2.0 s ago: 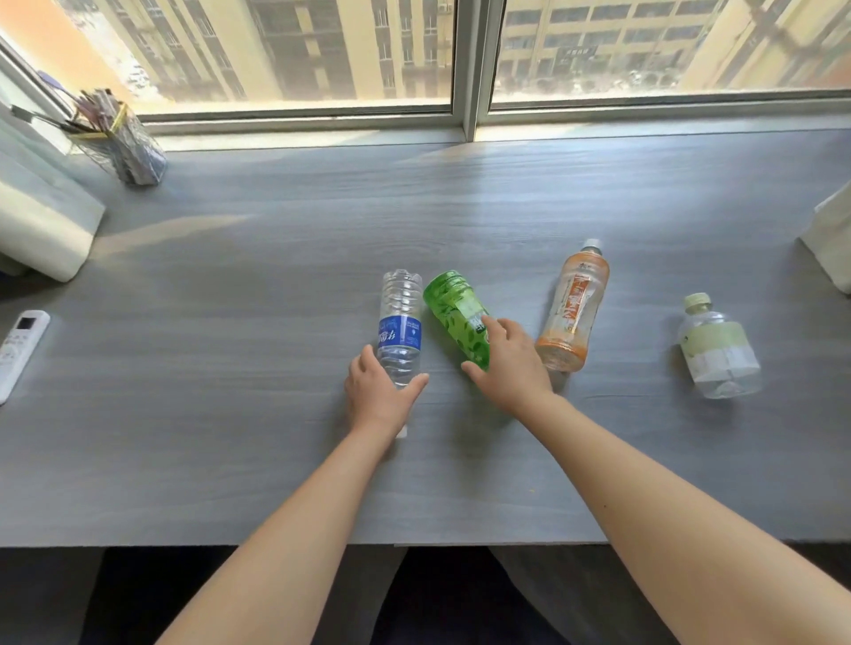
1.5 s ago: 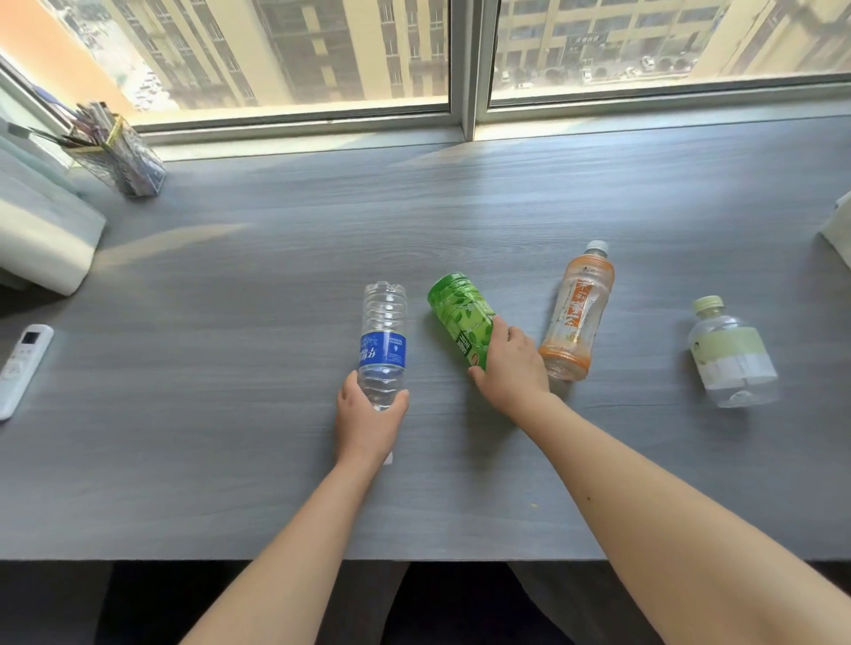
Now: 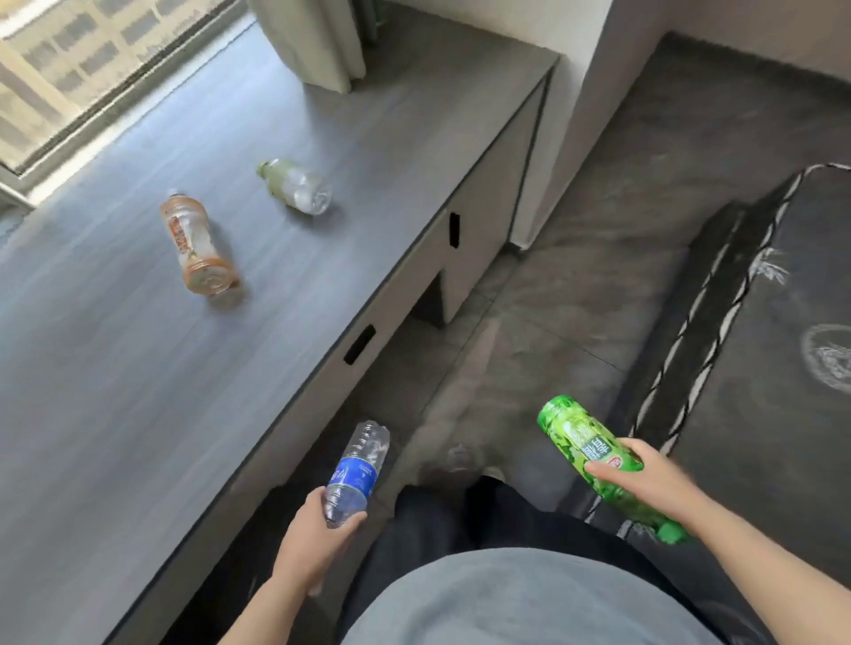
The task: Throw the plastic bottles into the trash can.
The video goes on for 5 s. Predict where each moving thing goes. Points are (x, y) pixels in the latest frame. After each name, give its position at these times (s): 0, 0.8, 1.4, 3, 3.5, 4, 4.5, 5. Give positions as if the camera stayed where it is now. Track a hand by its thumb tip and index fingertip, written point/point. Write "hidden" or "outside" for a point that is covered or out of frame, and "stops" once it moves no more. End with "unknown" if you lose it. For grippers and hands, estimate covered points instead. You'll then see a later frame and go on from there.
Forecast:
clear water bottle with blue label: (350, 488) (498, 277) (587, 178) outside outside outside outside outside
green tea bottle: (605, 461) (741, 432) outside hidden outside outside outside outside
left hand: (365, 514)/(338, 494) (497, 301)/(472, 291) (593, 196)/(557, 208) outside outside outside outside outside
right hand: (583, 469)/(602, 449) (713, 427)/(720, 445) (831, 236)/(840, 257) unknown

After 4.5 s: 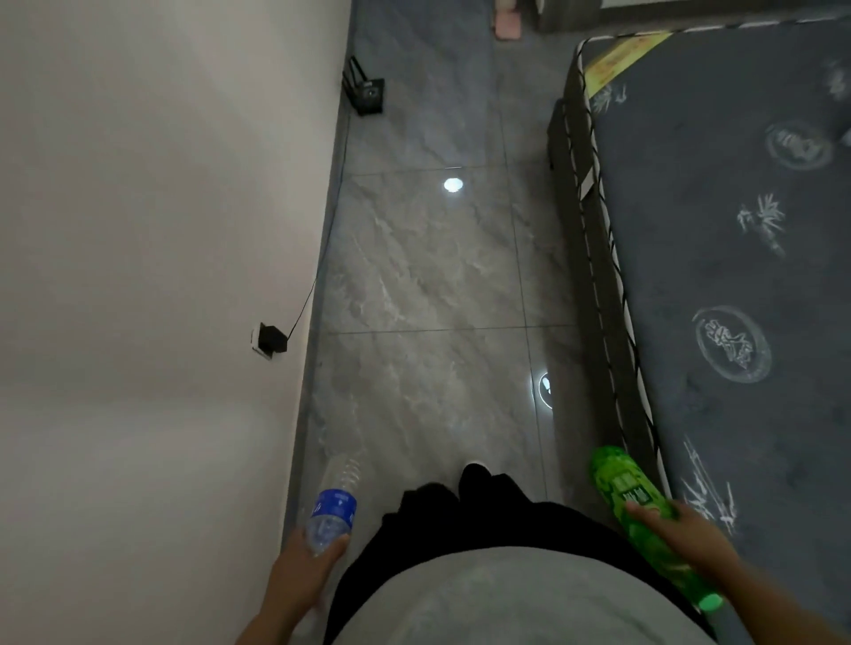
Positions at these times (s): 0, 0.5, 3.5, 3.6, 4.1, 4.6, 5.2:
clear water bottle with blue label: (330, 519) (335, 343) outside outside outside outside outside
green tea bottle: (646, 517) (590, 316) outside outside outside outside outside
left hand: (350, 540)/(319, 532) (345, 362)/(320, 371) outside outside outside outside outside
right hand: (623, 512)/(640, 530) (576, 326)/(602, 339) outside outside outside outside outside

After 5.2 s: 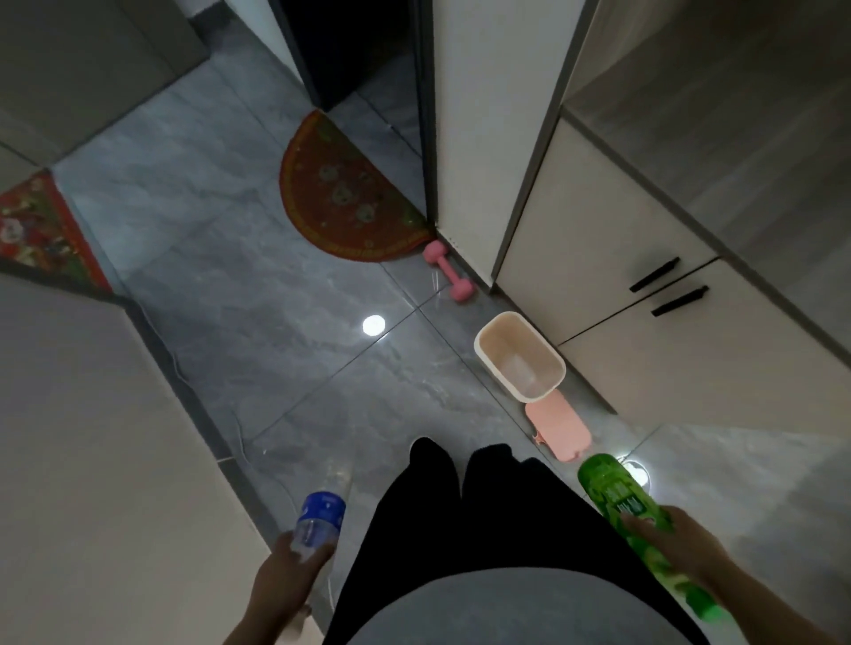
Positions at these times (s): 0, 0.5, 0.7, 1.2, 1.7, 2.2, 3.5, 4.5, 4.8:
clear water bottle with blue label: (318, 521) (368, 370) (413, 348) (497, 341) (520, 361) stops
green tea bottle: (640, 523) (579, 453) (555, 423) (513, 401) (511, 396) (518, 371) (507, 366) stops
left hand: (337, 537)/(311, 544) (378, 382)/(362, 368) (422, 359)/(414, 340) (489, 340)/(497, 319) (510, 356)/(531, 345) (505, 337)/(512, 333) (478, 345)/(477, 352) (440, 372)/(433, 382) (500, 426)/(485, 434)
right hand: (620, 519)/(641, 533) (565, 439)/(588, 452) (544, 408)/(570, 422) (506, 387)/(526, 398) (504, 392)/(526, 389) (515, 373)/(534, 366) (518, 427)/(515, 421) outside/(428, 629) outside

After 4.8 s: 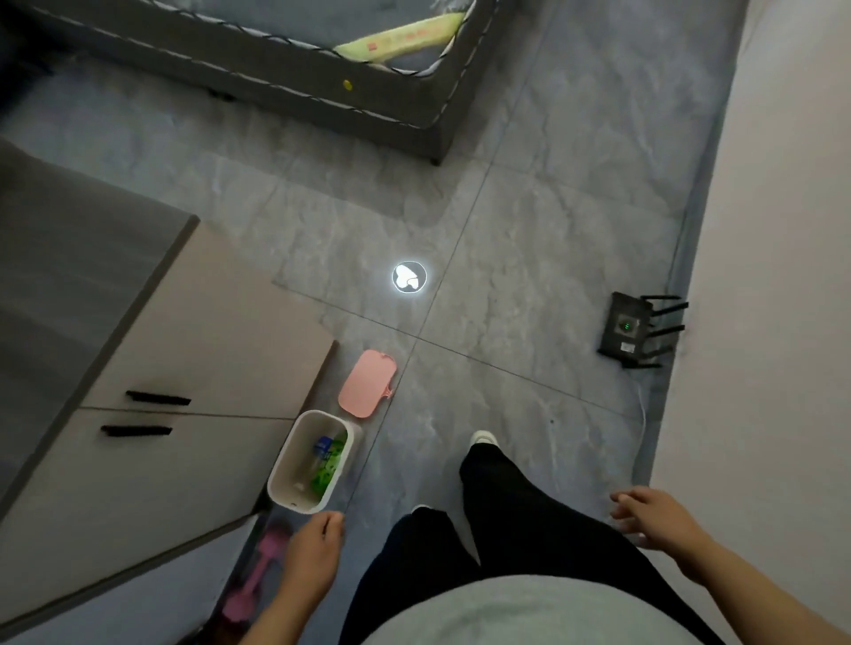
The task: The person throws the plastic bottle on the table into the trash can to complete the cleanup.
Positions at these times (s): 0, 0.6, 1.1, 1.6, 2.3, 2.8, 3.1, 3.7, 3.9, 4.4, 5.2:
left hand: (337, 518)/(348, 534) (376, 384)/(384, 395) (449, 190)/(448, 205) (494, 128)/(492, 144) outside outside outside outside outside outside outside
right hand: (625, 499)/(609, 505) (655, 357)/(638, 366) (695, 314)/(679, 328) (754, 125)/(735, 144) (784, 49)/(774, 66) outside outside outside outside outside outside

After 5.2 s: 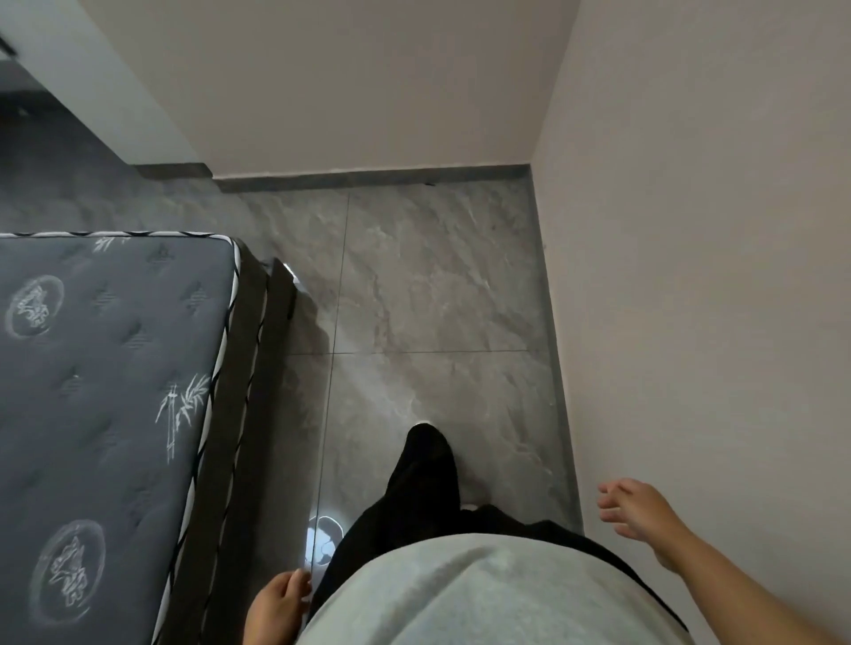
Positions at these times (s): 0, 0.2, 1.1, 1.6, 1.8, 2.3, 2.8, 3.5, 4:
left hand: (305, 568)/(313, 579) (304, 479)/(315, 489) (311, 291)/(322, 302) (274, 188)/(287, 195) (262, 156)/(274, 164) (263, 151)/(274, 158) (198, 129)/(209, 129) (150, 123)/(164, 127) (39, 124)/(55, 126)
right hand: (615, 493)/(598, 494) (600, 464)/(584, 469) (525, 187)/(519, 203) (480, 146)/(478, 165) (504, 184)/(507, 199) (387, 31)/(390, 49) (333, 36)/(335, 37) (191, 3)/(198, 18) (217, 34)/(218, 39)

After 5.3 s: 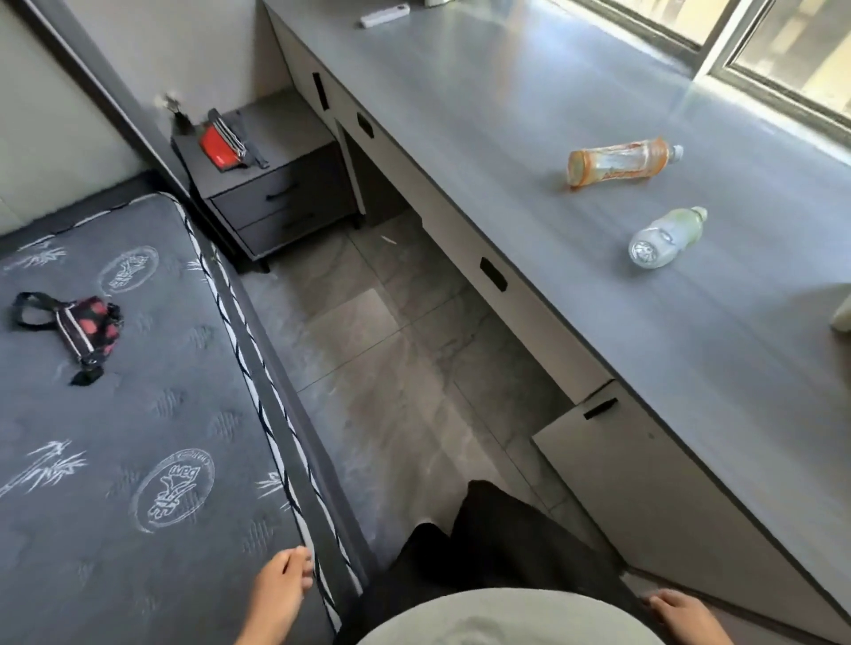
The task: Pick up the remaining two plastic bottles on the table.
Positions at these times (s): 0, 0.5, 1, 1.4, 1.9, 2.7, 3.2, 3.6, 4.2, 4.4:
clear bottle with orange label: (621, 162) (621, 162) (621, 162) (621, 162) (621, 162) (621, 165) (598, 147) (579, 161) (533, 208) (506, 236)
short bottle with pale green label: (668, 238) (668, 238) (668, 238) (668, 238) (668, 238) (668, 238) (662, 236) (660, 233) (596, 275) (526, 353)
left hand: (301, 552)/(314, 555) (319, 446)/(326, 455) (331, 320)/(335, 330) (408, 230)/(416, 236) (561, 155)/(560, 162) (620, 175)/(607, 162) (612, 148)/(594, 160) (595, 163)/(574, 170) (543, 213)/(542, 210) (510, 242)/(518, 239)
right hand: (654, 602)/(642, 604) (604, 442)/(589, 445) (574, 446)/(562, 453) (579, 392)/(566, 388) (662, 231)/(659, 229) (681, 217)/(710, 240) (654, 204)/(694, 243) (657, 200)/(685, 234) (615, 240)/(622, 274) (545, 323)/(565, 349)

